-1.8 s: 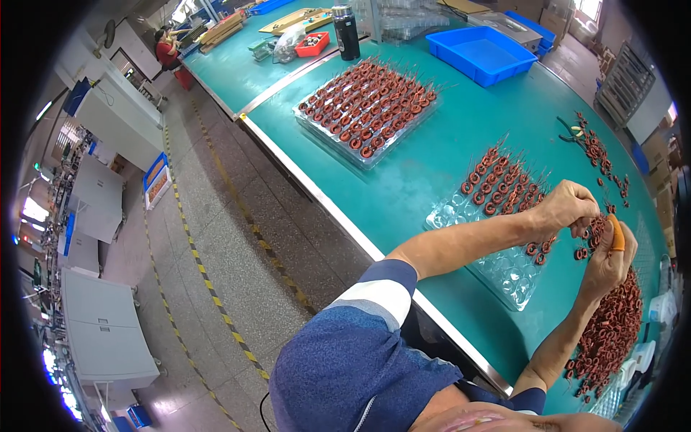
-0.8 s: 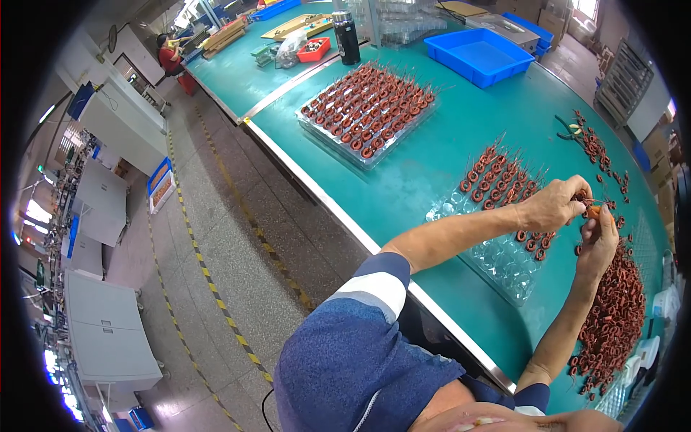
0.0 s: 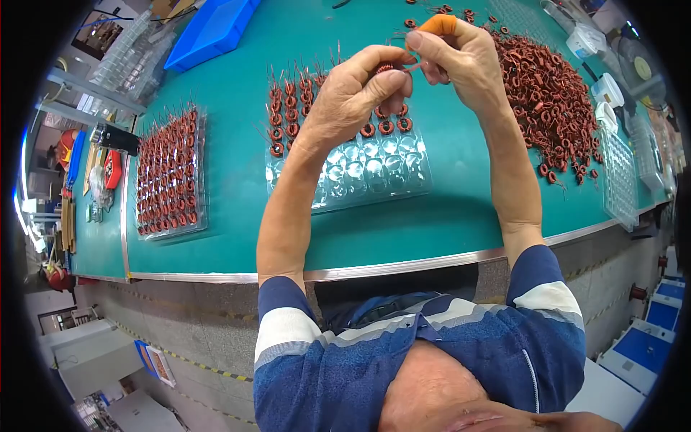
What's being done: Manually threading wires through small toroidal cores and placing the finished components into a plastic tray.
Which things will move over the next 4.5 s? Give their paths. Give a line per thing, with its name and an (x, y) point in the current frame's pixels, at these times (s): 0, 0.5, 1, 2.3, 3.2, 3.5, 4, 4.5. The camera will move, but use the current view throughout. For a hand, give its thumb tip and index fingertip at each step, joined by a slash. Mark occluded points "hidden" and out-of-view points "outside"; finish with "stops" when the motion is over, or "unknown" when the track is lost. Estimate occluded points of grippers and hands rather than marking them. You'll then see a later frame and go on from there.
copper-wound toroidal coil: (385, 71) (371, 59) (355, 56) (374, 57) (355, 71) (362, 77) (344, 68) (339, 55)
left hand: (403, 74)/(407, 64) (388, 58)/(390, 51) (370, 52)/(382, 46) (394, 76)/(377, 51) (365, 66)/(366, 52) (375, 79)/(371, 63) (376, 75)/(364, 60) (364, 58)/(366, 48)
right hand: (411, 35)/(411, 42) (409, 25)/(397, 29) (397, 32)/(396, 31) (390, 44)/(390, 52) (382, 42)/(384, 53) (384, 51)/(388, 62) (377, 57)/(379, 66) (381, 49)/(377, 57)

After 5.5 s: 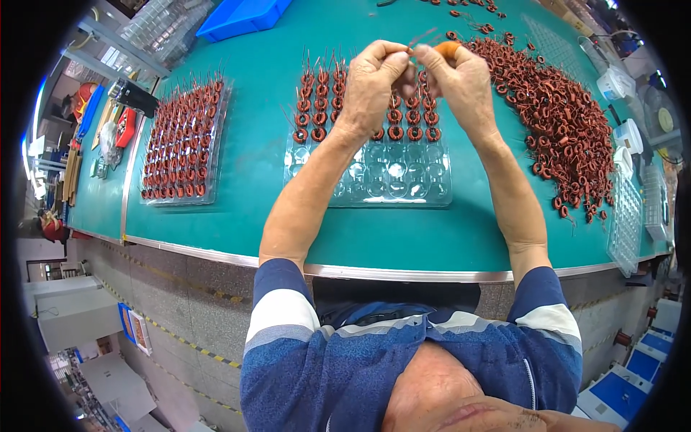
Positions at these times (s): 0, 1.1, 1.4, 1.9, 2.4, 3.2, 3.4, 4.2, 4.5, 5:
copper-wound toroidal coil: (404, 59) (360, 118) (349, 133) (314, 145) (301, 148) stops
copper-wound toroidal coil: hidden hidden hidden hidden hidden (489, 104) (507, 119) (474, 183) (443, 196) (407, 202)
left hand: (404, 52)/(412, 55) (410, 61)/(385, 26) outside/(411, 381) (287, 411)/(294, 396) (124, 256)/(104, 196) (326, 121)/(313, 74) (414, 159)/(418, 135) (480, 191)/(475, 183) (448, 201)/(455, 197) (409, 192)/(419, 197)
right hand: (420, 49)/(424, 59) (432, 40)/(436, 40) (355, 123)/(362, 119) (315, 136)/(321, 126) (475, 79)/(476, 56) (498, 95)/(497, 93) (517, 101)/(513, 97) (486, 166)/(477, 167) (458, 186)/(452, 185) (428, 206)/(432, 198)

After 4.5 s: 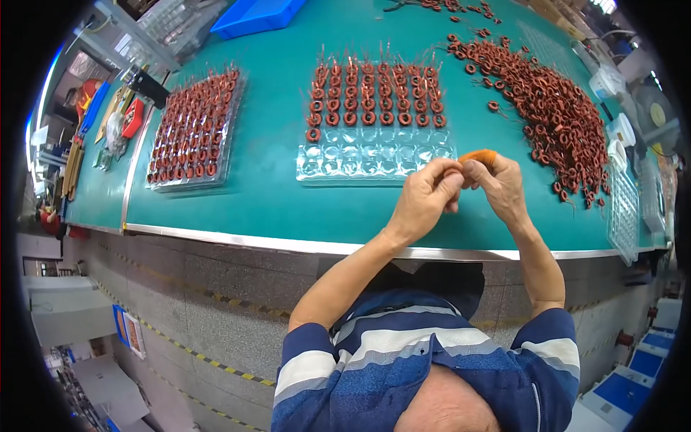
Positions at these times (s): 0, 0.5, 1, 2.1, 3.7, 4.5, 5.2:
copper-wound toroidal coil: (451, 173) (417, 177) (396, 183) (392, 200) (382, 197) (373, 185) (376, 194)
left hand: (457, 175)/(463, 173) (421, 165)/(430, 172) (404, 184)/(413, 170) (404, 204)/(407, 193) (390, 196)/(401, 187) (388, 186)/(389, 169) (385, 215)/(384, 188)
right hand: (466, 161)/(460, 163) (439, 178)/(444, 169) (437, 161)/(423, 160) (423, 179)/(421, 189) (424, 173)/(416, 172) (427, 165)/(421, 175) (395, 186)/(398, 197)

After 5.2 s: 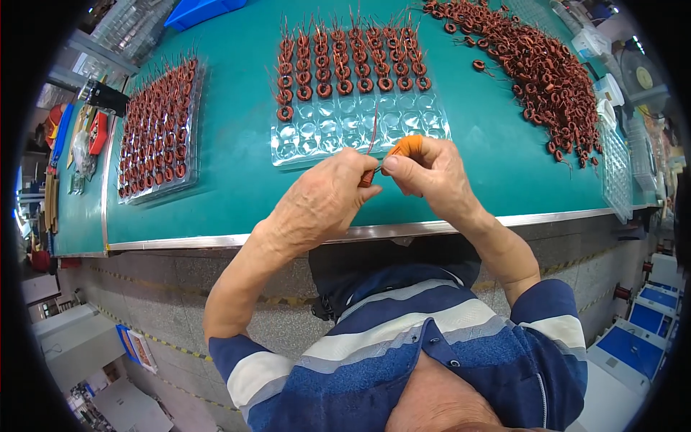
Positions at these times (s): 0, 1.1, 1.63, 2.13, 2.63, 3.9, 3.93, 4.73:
copper-wound toroidal coil: (367, 176) (349, 168) (362, 197) (357, 184) (333, 136) (305, 108) stops
copper-wound toroidal coil: (478, 65) (478, 65) (478, 65) (478, 65) (478, 65) (473, 86) (464, 93) (406, 159)
left hand: (378, 194)/(374, 165) (352, 165)/(360, 153) (353, 190)/(375, 186) (357, 182)/(365, 163) (328, 176)/(312, 154) (455, 158)/(437, 114) (432, 122)/(402, 84) (413, 165)/(407, 138)
right hand: (386, 162)/(389, 172) (382, 140)/(381, 144) (397, 165)/(378, 161) (414, 156)/(403, 152) (351, 121)/(346, 111) (463, 94)/(479, 62) (458, 104)/(474, 67) (435, 148)/(434, 138)

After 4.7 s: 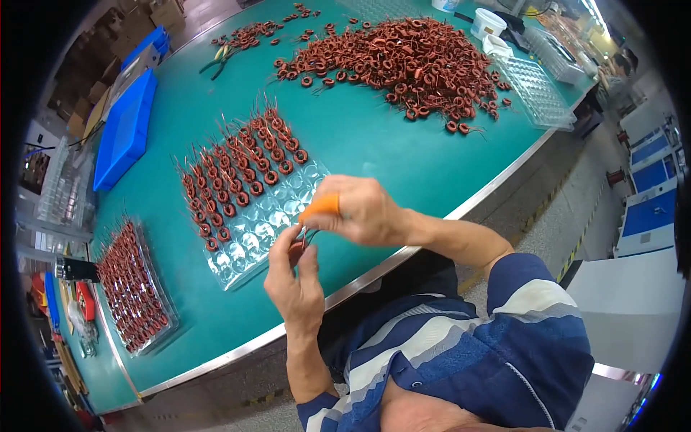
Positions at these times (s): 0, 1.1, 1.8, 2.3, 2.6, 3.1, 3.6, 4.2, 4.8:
copper-wound toroidal coil: (297, 248) (299, 258) (295, 271) (296, 271) (298, 259) (294, 265) (290, 271) (287, 270) (247, 231)
left hand: (309, 246)/(293, 228) (304, 256)/(296, 237) (299, 271)/(300, 255) (295, 270)/(303, 259) (297, 259)/(290, 249) (307, 267)/(285, 257) (283, 271)/(286, 255) (285, 267)/(290, 259) (296, 265)/(289, 254)
right hand: (312, 227)/(308, 217) (309, 228)/(307, 231) (292, 231)/(292, 233) (300, 238)/(296, 232) (303, 243)/(308, 246) (295, 257)/(303, 252) (289, 260)/(286, 250) (282, 241)/(281, 229) (228, 217)/(224, 205)

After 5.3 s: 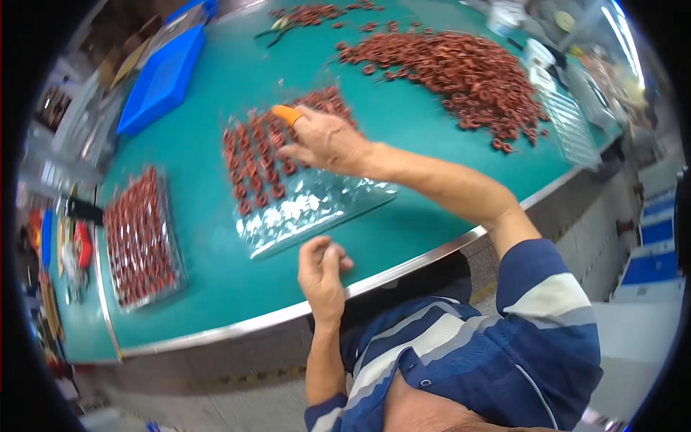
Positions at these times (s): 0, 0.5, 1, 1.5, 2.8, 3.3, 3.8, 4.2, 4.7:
copper-wound toroidal coil: (389, 76) (390, 104) (390, 135) (390, 170) (384, 162) (392, 164) (395, 172) (386, 166) (399, 174)
left hand: (331, 248)/(330, 239) (336, 244)/(335, 237) (375, 148)/(371, 124) (389, 168)/(391, 157) (394, 162)/(394, 156) (402, 169)/(397, 153) (408, 169)/(409, 165) (394, 162)/(400, 162) (406, 184)/(399, 166)
right hand: (286, 154)/(289, 127) (393, 80)/(381, 73) (368, 136)/(363, 129) (408, 147)/(399, 148) (428, 151)/(411, 161) (434, 137)/(417, 154) (429, 149)/(415, 155) (434, 132)/(415, 144) (411, 160)/(411, 169)

